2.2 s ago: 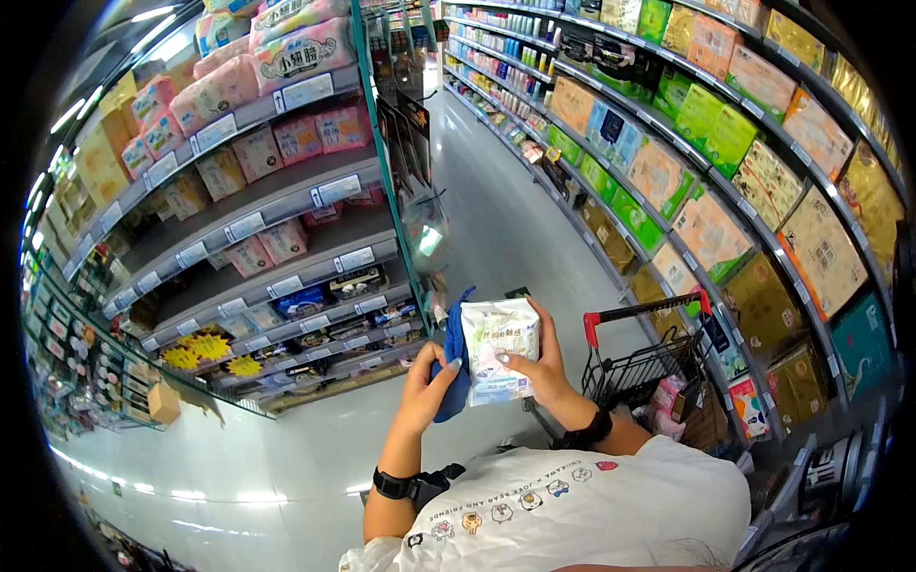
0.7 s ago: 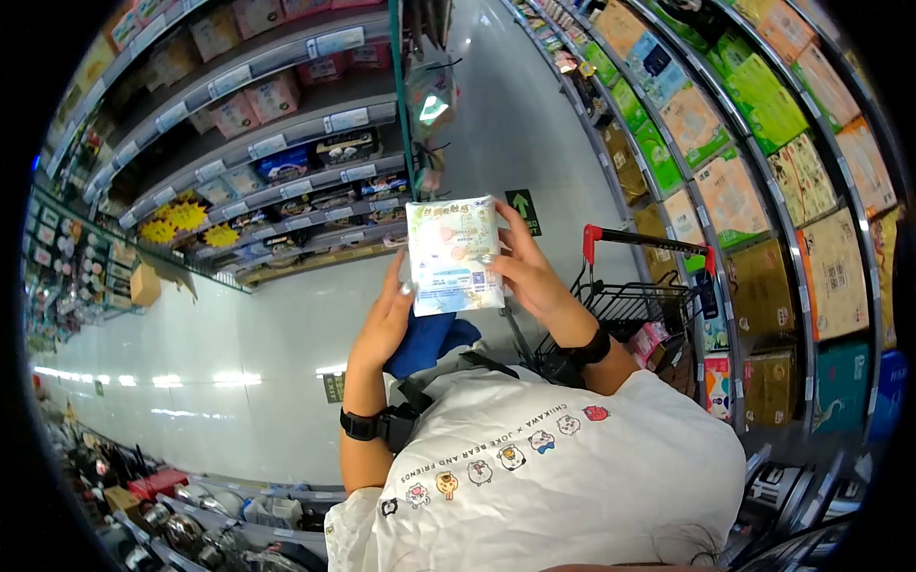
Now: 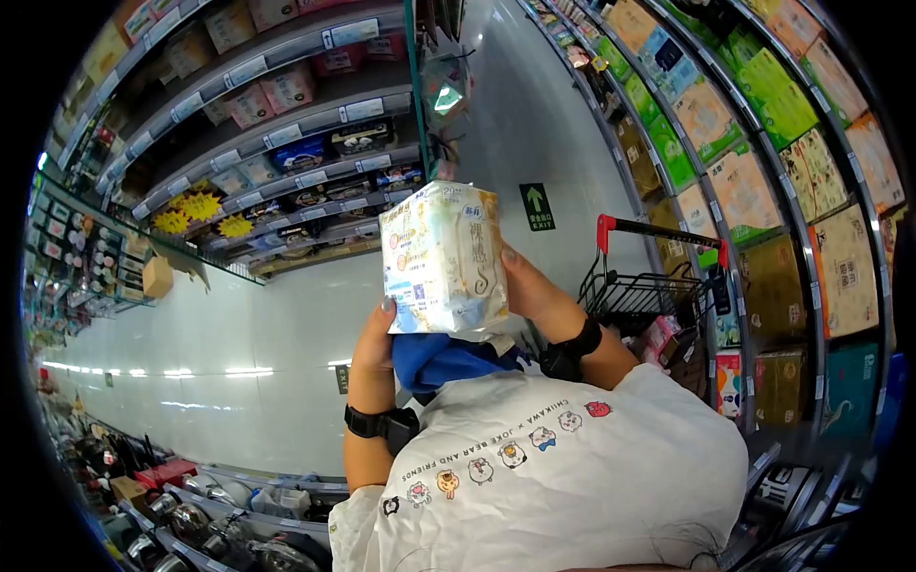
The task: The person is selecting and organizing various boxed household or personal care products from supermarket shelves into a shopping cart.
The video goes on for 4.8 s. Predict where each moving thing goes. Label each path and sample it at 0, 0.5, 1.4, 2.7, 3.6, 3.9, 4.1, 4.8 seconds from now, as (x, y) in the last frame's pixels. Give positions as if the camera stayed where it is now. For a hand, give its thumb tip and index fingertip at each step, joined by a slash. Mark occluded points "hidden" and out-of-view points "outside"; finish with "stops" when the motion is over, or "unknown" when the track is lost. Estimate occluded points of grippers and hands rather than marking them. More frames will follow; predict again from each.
white and orange sanitary pad pack: (444, 260) (453, 250) (460, 243) (439, 246) (392, 228) (380, 227) stops
blue cloth: (444, 360) (435, 341) (443, 335) (439, 332) (411, 312) (403, 316) (398, 317) (393, 312)
left hand: (388, 299)/(418, 282) (425, 281)/(425, 253) (426, 282)/(440, 256) (410, 270)/(430, 254) (371, 252)/(399, 238) (358, 254)/(397, 243) (353, 254)/(394, 244) (355, 254)/(382, 237)
right hand: (502, 252)/(460, 222) (486, 256)/(500, 195) (472, 304)/(511, 222) (464, 302)/(500, 222) (417, 286)/(419, 215) (407, 287)/(405, 215) (405, 290)/(402, 216) (405, 287)/(407, 210)

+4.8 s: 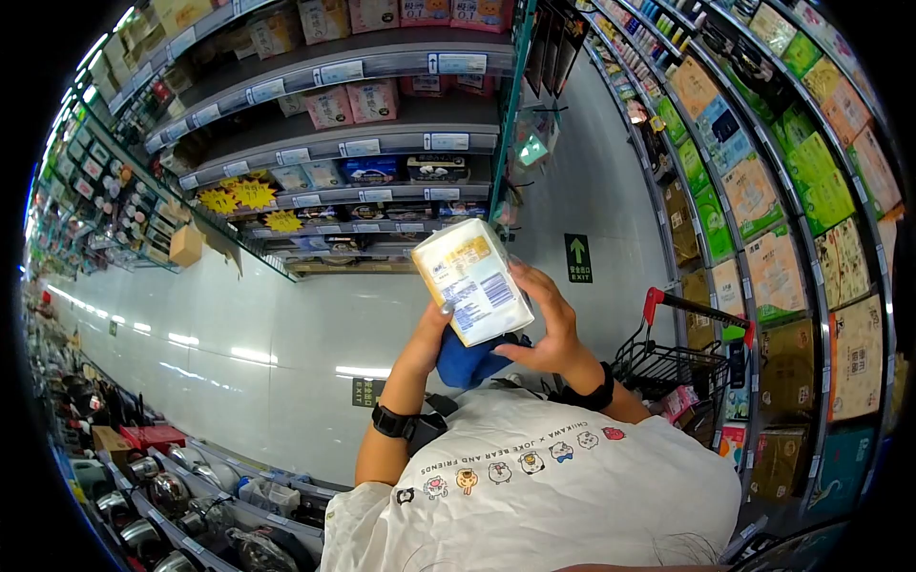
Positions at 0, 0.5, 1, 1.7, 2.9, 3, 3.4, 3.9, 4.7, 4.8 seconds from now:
white and orange sanitary pad pack: (471, 282) (481, 279) (543, 284) (516, 312) (305, 346) (314, 333) (323, 253) (327, 164) (258, 132) (264, 130)
blue cloth: (469, 362) (469, 364) (500, 375) (490, 362) (300, 419) (302, 407) (291, 317) (290, 219) (218, 172) (221, 170)
left hand: (448, 302)/(466, 285) (471, 315)/(451, 276) (521, 336)/(518, 292) (453, 308)/(458, 304) (291, 377)/(277, 348) (297, 364)/(286, 336) (301, 282)/(287, 247) (298, 194)/(294, 148) (233, 146)/(239, 121) (236, 143)/(242, 124)
right hand: (495, 345)/(517, 277) (497, 345)/(530, 270) (546, 319)/(586, 268) (535, 319)/(525, 293) (317, 349)/(321, 313) (326, 340)/(333, 303) (343, 293)/(338, 246) (337, 202)/(350, 150) (271, 152)/(278, 115) (278, 150)/(285, 118)

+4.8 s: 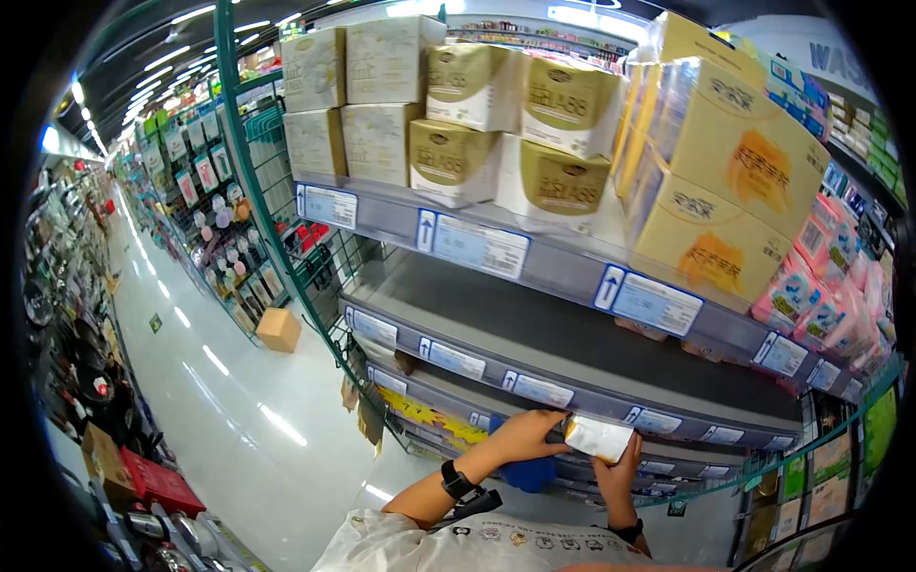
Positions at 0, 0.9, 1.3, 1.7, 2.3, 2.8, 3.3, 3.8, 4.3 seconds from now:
white and orange sanitary pad pack: (598, 438) (600, 413) stops
blue cloth: (527, 470) (592, 486) (634, 550) outside outside outside hidden outside hidden
left hand: (564, 448)/(569, 412) (600, 447)/(584, 419) (645, 526)/(646, 510) outside/(603, 561) outside outside unknown
right hand: (594, 457)/(625, 430) (632, 476)/(659, 446) (640, 549)/(635, 515) (599, 566)/outside outside outside unknown

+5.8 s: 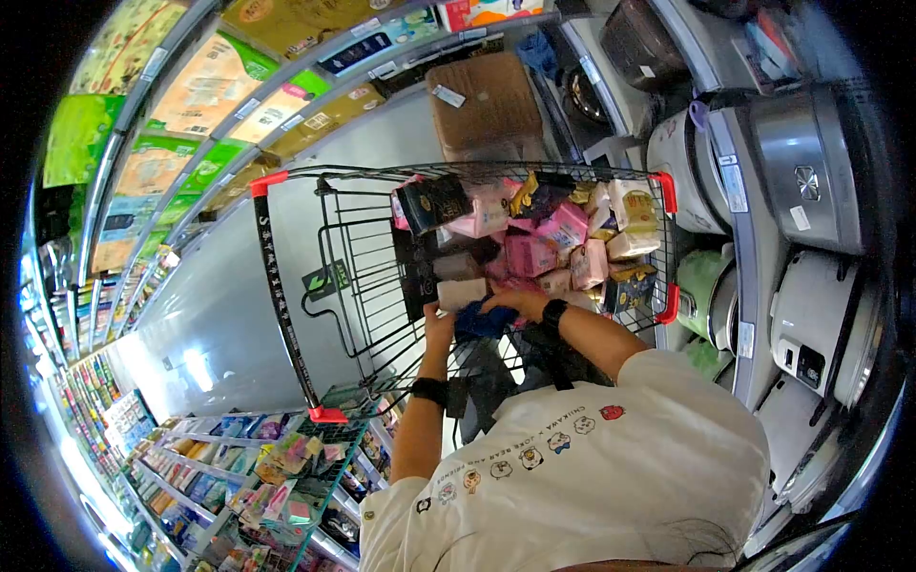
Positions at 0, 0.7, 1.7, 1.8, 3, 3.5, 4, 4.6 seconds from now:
blue cloth: (485, 320) (506, 363) (435, 569) outside outside outside outside outside
cream and gold sanitary pad pack: (461, 295) (433, 420) outside outside outside outside outside outside
left hand: (453, 310)/(437, 304) (475, 432)/(452, 418) outside outside outside outside outside outside
right hand: (496, 323)/(480, 311) (517, 369)/(494, 352) outside/(419, 571) outside outside outside outside outside

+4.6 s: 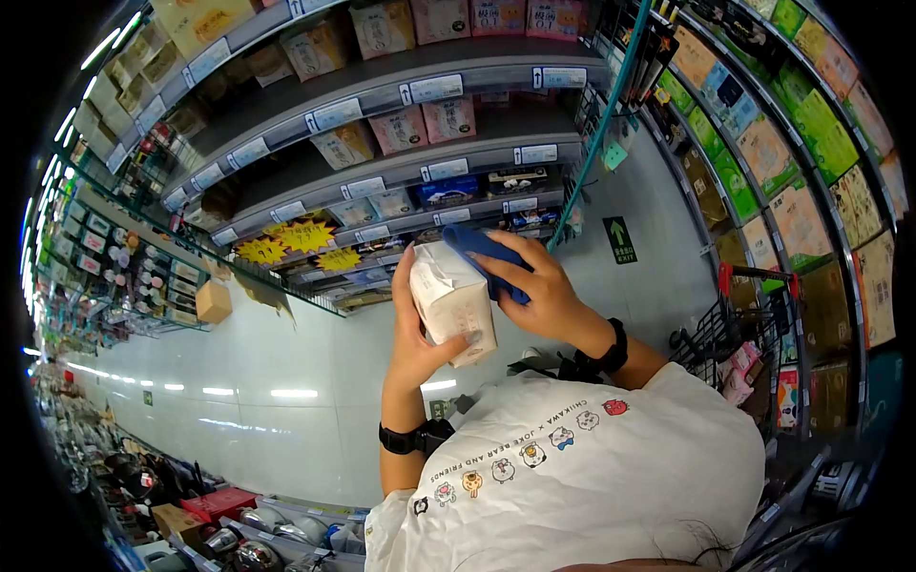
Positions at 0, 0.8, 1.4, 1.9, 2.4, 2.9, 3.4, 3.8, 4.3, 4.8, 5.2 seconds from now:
blue cloth: (490, 260) (494, 255) (500, 267) (497, 268) (518, 264) (532, 305) (536, 312) (529, 317) (515, 332) (516, 340) (516, 342)
cream and gold sanitary pad pack: (452, 300) (469, 314) (458, 309) (435, 279) (456, 262) (476, 256) (474, 255) (464, 257) (443, 262) stops
left hand: (469, 337)/(413, 250) (475, 363)/(437, 257) (468, 335)/(412, 246) (390, 269)/(435, 250) (408, 271)/(436, 256) (432, 280)/(448, 273) (445, 294)/(458, 310) (422, 290)/(436, 284) (399, 285)/(400, 266) (401, 287)/(409, 263) (400, 292)/(411, 265)
right hand: (508, 286)/(478, 258) (519, 272)/(483, 272) (508, 274)/(491, 259) (490, 306)/(494, 274) (499, 284)/(501, 236) (513, 262)/(510, 231) (516, 251)/(499, 242) (507, 276)/(495, 241) (496, 306)/(484, 261) (491, 315)/(477, 265) (489, 318)/(478, 268)

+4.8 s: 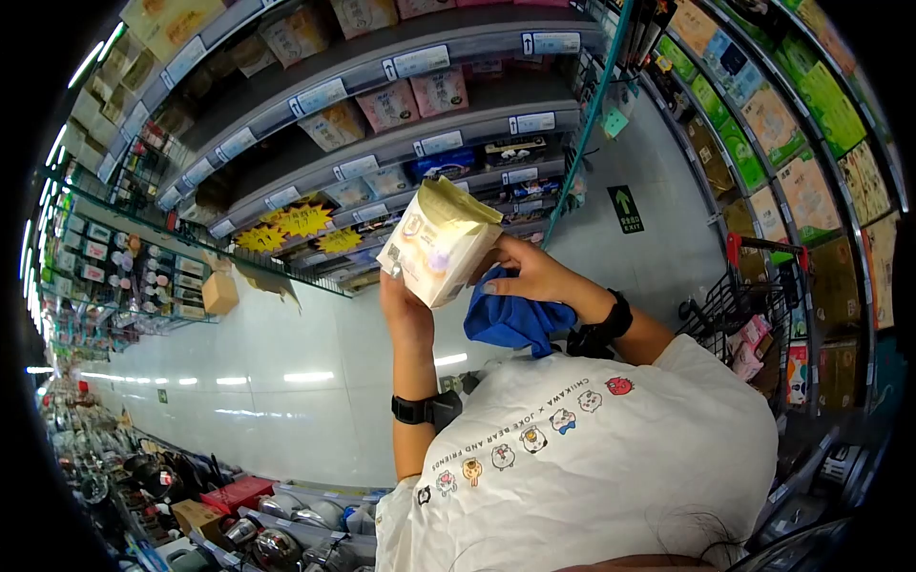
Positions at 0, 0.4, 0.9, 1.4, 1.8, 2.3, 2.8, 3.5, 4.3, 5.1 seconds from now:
blue cloth: (515, 317) (515, 319) (509, 325) (530, 316) (546, 306) (585, 304) (530, 351) (437, 441) (393, 361) (383, 260)
cream and gold sanitary pad pack: (439, 242) (441, 244) (478, 249) (485, 254) (493, 253) (536, 254) (475, 277) (370, 391) (333, 327) (332, 213)
left hand: (393, 267)/(402, 242) (393, 272)/(404, 243) (424, 267)/(452, 252) (447, 262)/(456, 243) (463, 262)/(483, 249) (523, 271)/(518, 248) (489, 323)/(442, 270) (370, 440)/(347, 398) (363, 369)/(349, 359) (329, 252)/(324, 237)
right hand: (487, 292)/(471, 240) (486, 295)/(473, 244) (497, 280)/(495, 210) (502, 263)/(506, 217) (524, 250)/(513, 228) (563, 254)/(541, 252) (500, 273)/(474, 276) (397, 378)/(383, 388) (349, 325)/(344, 305) (362, 228)/(358, 198)

